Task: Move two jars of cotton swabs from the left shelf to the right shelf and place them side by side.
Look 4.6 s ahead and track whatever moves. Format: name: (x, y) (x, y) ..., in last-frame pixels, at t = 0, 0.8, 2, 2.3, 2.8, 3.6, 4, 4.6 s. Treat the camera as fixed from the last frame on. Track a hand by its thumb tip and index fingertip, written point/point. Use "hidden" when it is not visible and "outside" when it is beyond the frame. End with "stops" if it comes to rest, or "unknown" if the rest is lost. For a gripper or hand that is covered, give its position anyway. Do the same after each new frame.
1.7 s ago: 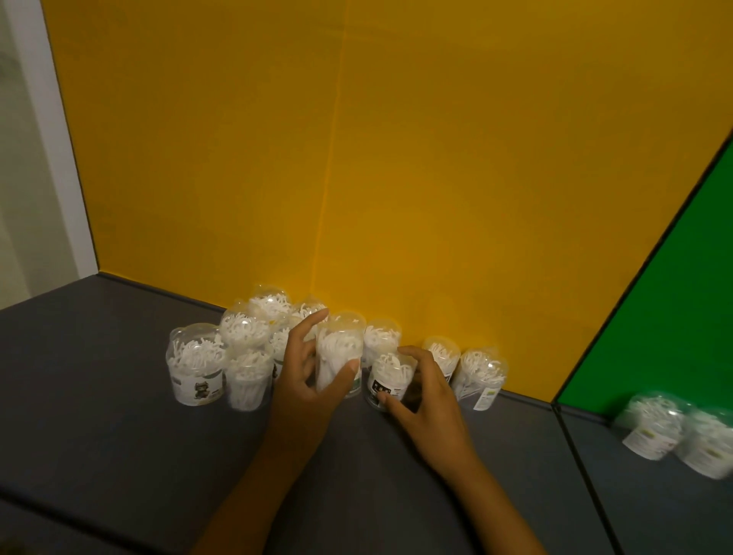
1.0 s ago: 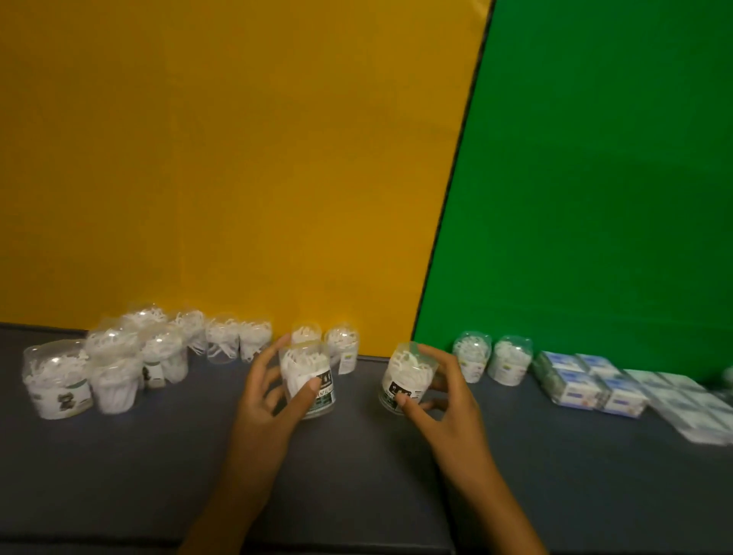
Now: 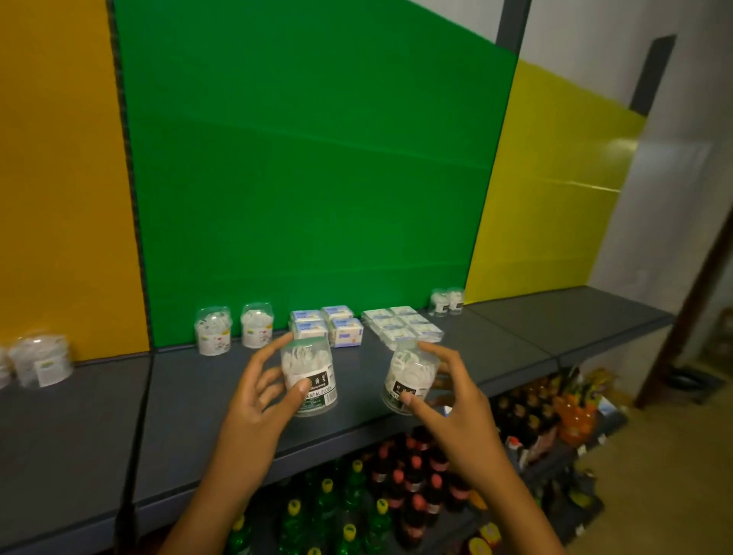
black-label cotton swab jar: (309, 375) (412, 309) (456, 301) (454, 307) stops
black-label cotton swab jar: (409, 378) (476, 309) (483, 294) (477, 289) (474, 296) (470, 306) stops
left hand: (308, 385)/(296, 339) (417, 308)/(407, 285) (464, 302)/(458, 285) (461, 311)/(457, 291) (463, 307)/(452, 290) (461, 320)/(441, 311) (457, 308)/(440, 293) (419, 346)/(395, 327)
right hand: (404, 397)/(420, 347) (472, 320)/(483, 290) (481, 303)/(486, 279) (475, 298)/(481, 276) (473, 304)/(476, 282) (470, 313)/(470, 293) (477, 296)/(475, 283) (445, 323)/(432, 302)

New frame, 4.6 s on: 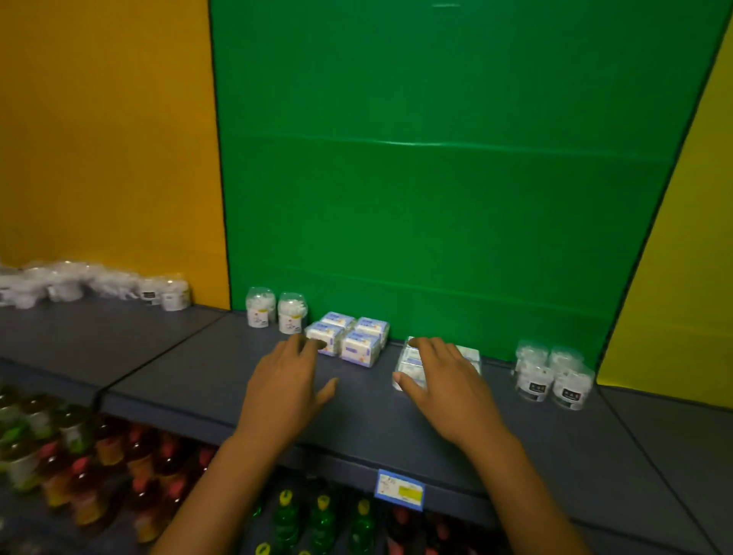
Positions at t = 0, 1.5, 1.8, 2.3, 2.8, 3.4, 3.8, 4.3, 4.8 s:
black-label cotton swab jar: (151, 291) (151, 291) (151, 291) (151, 291) (151, 291) (152, 287) (130, 262) (131, 268) (132, 276)
left hand: (337, 379)/(321, 344) outside (3, 296)/outside (70, 270)/(71, 254) (134, 283)/(142, 266) (145, 290)/(146, 271) (122, 263)/(120, 245) (126, 269)/(121, 248) (126, 276)/(125, 256)
right hand: (396, 367)/(411, 337) (48, 301)/(71, 282) (72, 290)/(97, 273) (122, 269)/(140, 256) (158, 271)/(175, 264) (171, 270)/(183, 267) (151, 275)/(162, 257) (146, 284)/(157, 269) (151, 284)/(168, 264)

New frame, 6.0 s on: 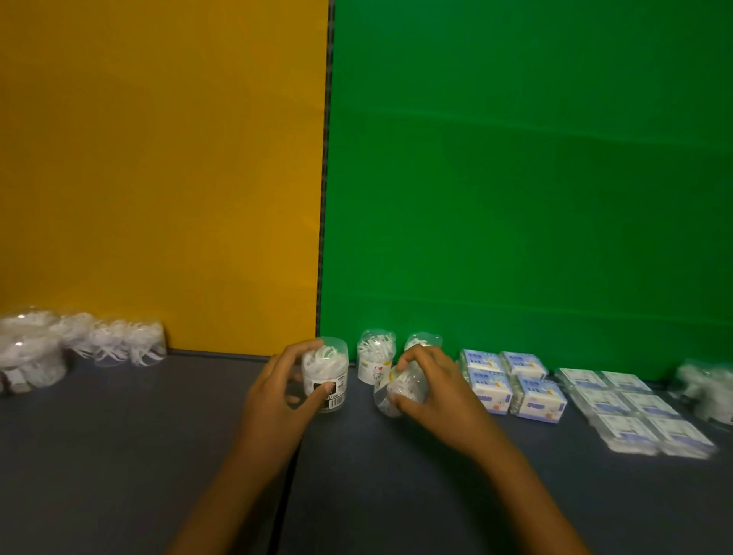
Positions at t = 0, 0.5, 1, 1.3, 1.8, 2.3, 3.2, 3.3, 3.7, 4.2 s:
black-label cotton swab jar: (325, 373) (311, 361) (311, 357) (345, 350) (523, 400) outside outside outside outside outside
white-label cotton swab jar: (401, 388) (378, 384) (373, 385) (379, 385) stops
left hand: (331, 385)/(324, 344) (315, 370)/(306, 333) (315, 366)/(306, 330) (351, 362)/(342, 323) (533, 417)/(528, 369) outside outside outside outside outside
right hand: (393, 395)/(399, 368) (373, 390)/(366, 350) (366, 389)/(360, 342) (413, 373)/(419, 343) (620, 431)/(624, 394) outside outside outside outside outside

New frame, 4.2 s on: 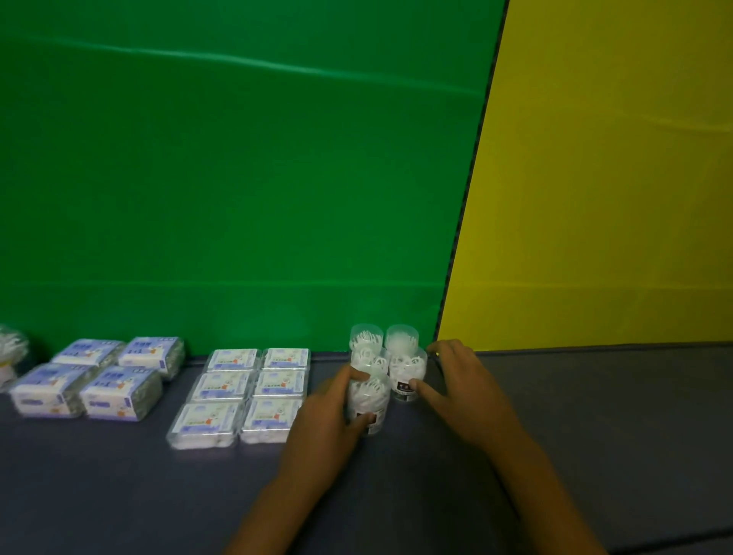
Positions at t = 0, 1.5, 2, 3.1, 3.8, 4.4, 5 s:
right hand: (409, 378)/(424, 348) outside unknown

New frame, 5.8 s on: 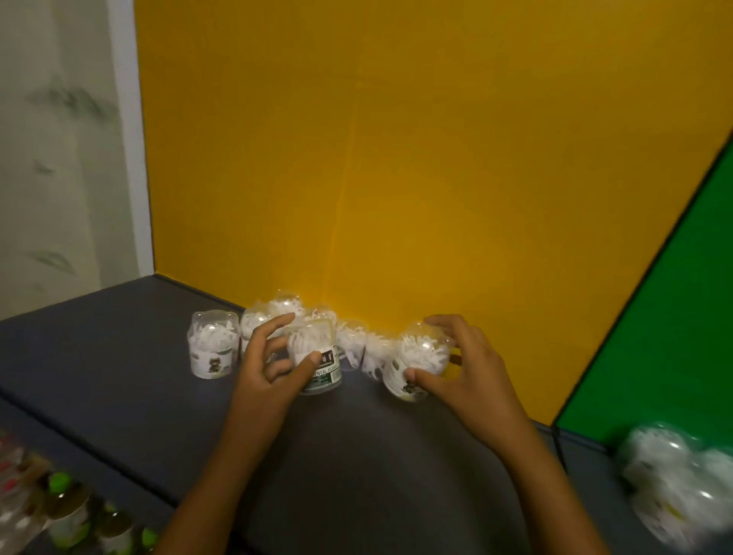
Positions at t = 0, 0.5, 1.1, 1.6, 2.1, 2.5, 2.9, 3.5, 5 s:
black-label cotton swab jar: (315, 356) (509, 495) outside outside (718, 467) outside outside hidden outside
bear-label cotton swab jar: (416, 362) (652, 515) outside outside outside (730, 522) stops
left hand: (317, 359)/(301, 317) (529, 521)/(517, 450) outside outside outside/(717, 426) outside outside unknown
right hand: (406, 375)/(424, 323) outside/(720, 477) outside outside outside outside outside unknown

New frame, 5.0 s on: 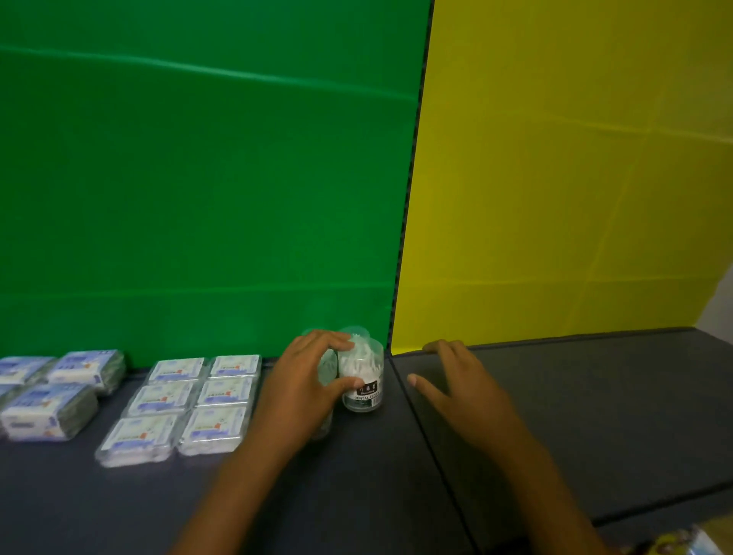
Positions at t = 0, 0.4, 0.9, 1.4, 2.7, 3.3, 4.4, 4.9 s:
black-label cotton swab jar: (361, 375) (365, 402) (368, 405) hidden hidden hidden hidden hidden
left hand: (362, 384)/(351, 351) (363, 413)/(353, 376) (345, 395)/(330, 358) (120, 449)/(91, 398) unknown
right hand: (408, 371)/(421, 345) (399, 387)/(409, 356) (389, 379)/(396, 345) (222, 413)/(248, 355) unknown

